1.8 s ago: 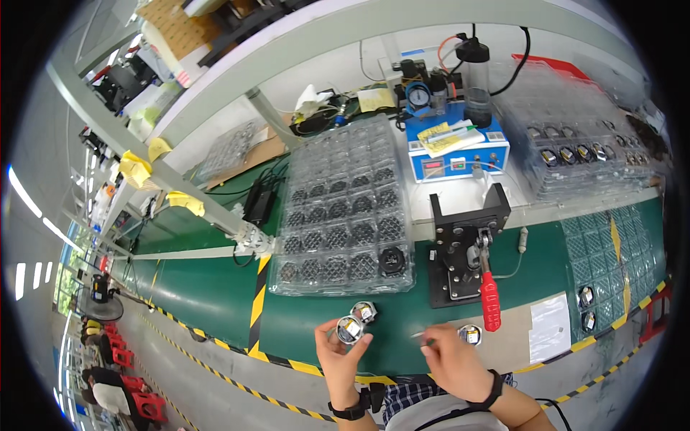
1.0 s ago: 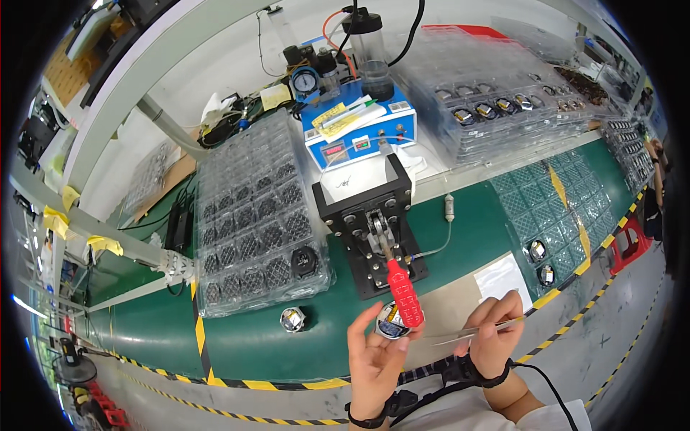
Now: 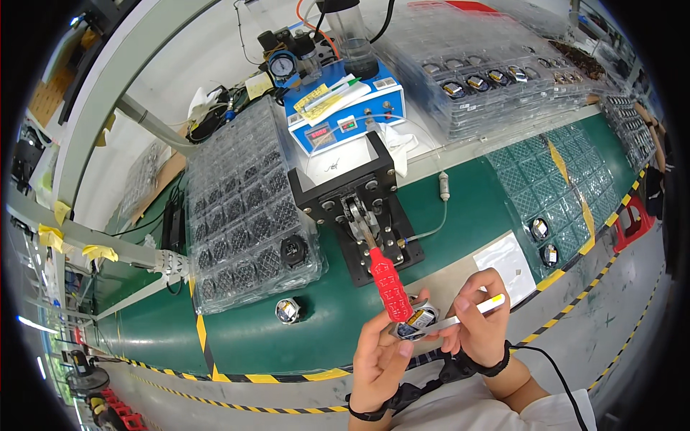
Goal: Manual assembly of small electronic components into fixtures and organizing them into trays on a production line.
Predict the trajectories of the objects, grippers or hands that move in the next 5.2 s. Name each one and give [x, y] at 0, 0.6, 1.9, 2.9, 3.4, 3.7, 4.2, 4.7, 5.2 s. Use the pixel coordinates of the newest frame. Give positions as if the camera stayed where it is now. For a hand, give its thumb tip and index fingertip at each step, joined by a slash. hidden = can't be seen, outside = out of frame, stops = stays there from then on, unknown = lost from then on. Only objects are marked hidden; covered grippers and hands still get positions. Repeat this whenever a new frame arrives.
metal tweezers: [458, 318] [452, 320] [464, 342] [470, 322] [484, 294] [471, 300] [455, 319] [444, 339] [449, 337]
round silver-rimmed watch module: [417, 321] [412, 315] [413, 351] [418, 350] [405, 307] stops
round black watch module: [287, 310] [287, 310] [287, 310] [287, 310] [287, 310] [287, 310] [289, 315] [374, 322] [402, 328]
left hand: [407, 341]/[399, 305] [415, 334]/[393, 298] [423, 359]/[424, 306] [428, 359]/[427, 306] [405, 319]/[386, 292] [395, 323]/[373, 296] [300, 323]/[272, 313] [398, 334]/[351, 307] [412, 345]/[381, 309]
right hand: [460, 298]/[464, 288] [458, 299]/[458, 287] [452, 352]/[451, 343] [450, 335]/[453, 322] [478, 301]/[479, 286] [463, 309]/[467, 293] [440, 331]/[441, 316] [437, 349]/[455, 330] [446, 335]/[461, 328]

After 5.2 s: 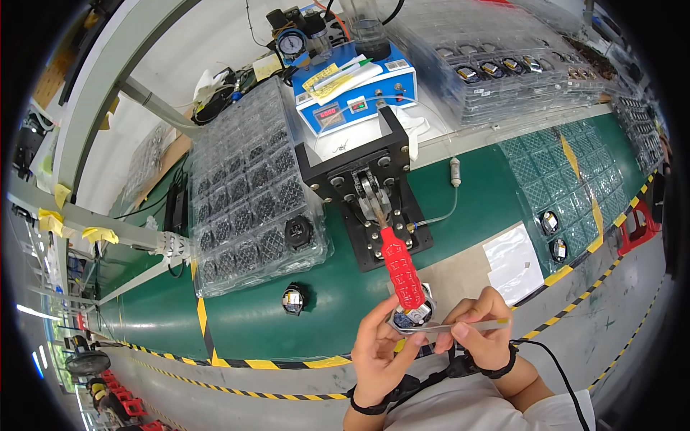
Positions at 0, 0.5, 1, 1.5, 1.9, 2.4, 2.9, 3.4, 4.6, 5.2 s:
metal tweezers: [457, 328] [465, 317] [476, 311] [471, 332] [471, 325] [479, 287] hidden hidden [431, 263] [386, 200]
round black watch module: [411, 316] [424, 316] [422, 330] [418, 343] [420, 340] [363, 295] [359, 291] [367, 293] [367, 289] [361, 277]
left hand: [419, 334]/[388, 295] [426, 338]/[408, 296] [409, 329]/[411, 302] [430, 343]/[433, 304] [436, 340]/[437, 299] [378, 306]/[357, 272] [369, 301]/[349, 272] [376, 303]/[355, 276] [379, 298]/[357, 273] [374, 286]/[352, 260]
right hand: [455, 325]/[470, 318] [460, 311]/[476, 306] [474, 313]/[487, 299] [453, 343]/[456, 331] [453, 336]/[452, 327] [457, 296]/[453, 276] [391, 296]/[393, 250] [397, 287]/[398, 249] [402, 278]/[398, 256] [397, 271]/[392, 251]

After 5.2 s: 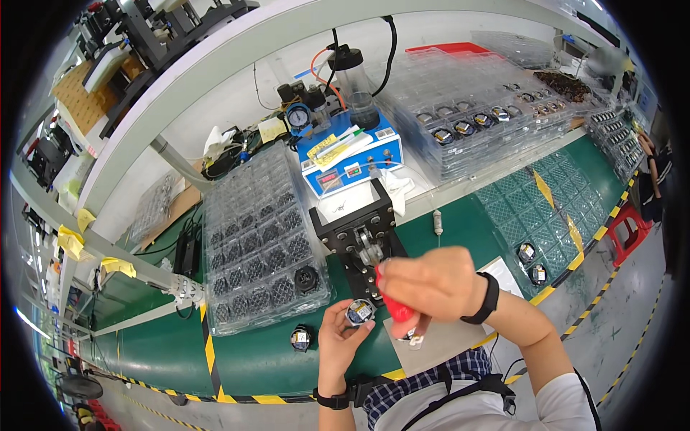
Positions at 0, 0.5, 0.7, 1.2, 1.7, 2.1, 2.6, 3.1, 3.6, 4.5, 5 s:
metal tweezers: [372, 239] [332, 194] [332, 194] [317, 226] [413, 340] [430, 347] [445, 352] hidden hidden [456, 328] [447, 291]
round black watch module: [360, 312] hidden hidden hidden [356, 328] [390, 346] [415, 348] [526, 219] [518, 231] stops
red toggle press handle: [395, 298] hidden hidden hidden [388, 279] [392, 293] stops
nearly empty clear plastic tray: [262, 241] [262, 241] [262, 241] [262, 241] [262, 241] [262, 241] [262, 241] [262, 241] [255, 243] [226, 372] [204, 422]
left hand: [372, 323]/[352, 302] [385, 296]/[369, 277] [391, 297]/[374, 278] [389, 290]/[369, 277] [374, 329]/[353, 311] [389, 347]/[376, 330] [413, 345]/[406, 331] [300, 341]/[276, 329] [249, 306]/[258, 308] outside outside
right hand: [387, 297]/[381, 280] [319, 185]/[332, 177] [317, 185]/[331, 176] [308, 218]/[321, 201] [383, 323]/[380, 314] [411, 350]/[418, 334] [422, 352]/[432, 342] [531, 221]/[531, 217] [522, 241]/[522, 223] [457, 327]/[448, 314] [458, 295]/[456, 286]

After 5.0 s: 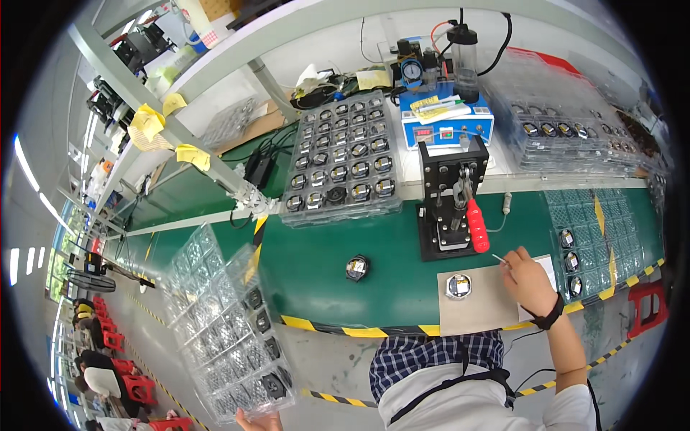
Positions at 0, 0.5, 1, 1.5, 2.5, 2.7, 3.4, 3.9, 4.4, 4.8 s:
metal tweezers: [503, 262] [523, 260] stops
nearly empty clear plastic tray: [224, 325] [218, 272] [214, 254] stops
clear plastic tray full of watch modules: [341, 156] [341, 156] [341, 156] [341, 156] [345, 158] [343, 159] [325, 177] [317, 238] [334, 245] [338, 245]
left hand: [262, 411]/[240, 403] [227, 310]/[233, 308] [249, 286]/[250, 277] [295, 217]/[291, 209] [317, 214]/[300, 206] [317, 216]/[298, 207] [285, 257]/[268, 241] [278, 320]/[261, 298] [301, 337]/[283, 319] [306, 339]/[288, 323]
right hand: [508, 275]/[508, 265] [474, 296]/[473, 274] [353, 140]/[358, 130] [376, 100]/[373, 95] [377, 98]/[375, 96] [376, 99]/[375, 97] [364, 96]/[365, 98] [364, 138]/[364, 139] [375, 158]/[376, 159] [376, 156]/[377, 157]

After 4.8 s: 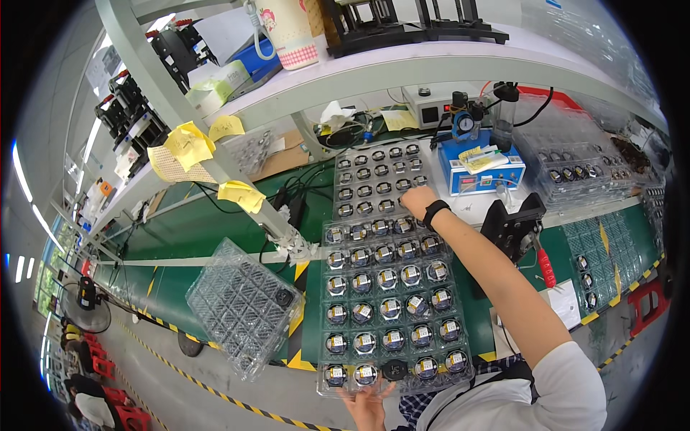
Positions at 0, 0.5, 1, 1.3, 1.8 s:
left hand: [363, 388]/[337, 374] [369, 392]/[352, 379] [361, 394]/[355, 381] [360, 396]/[355, 381] [361, 388]/[350, 377]

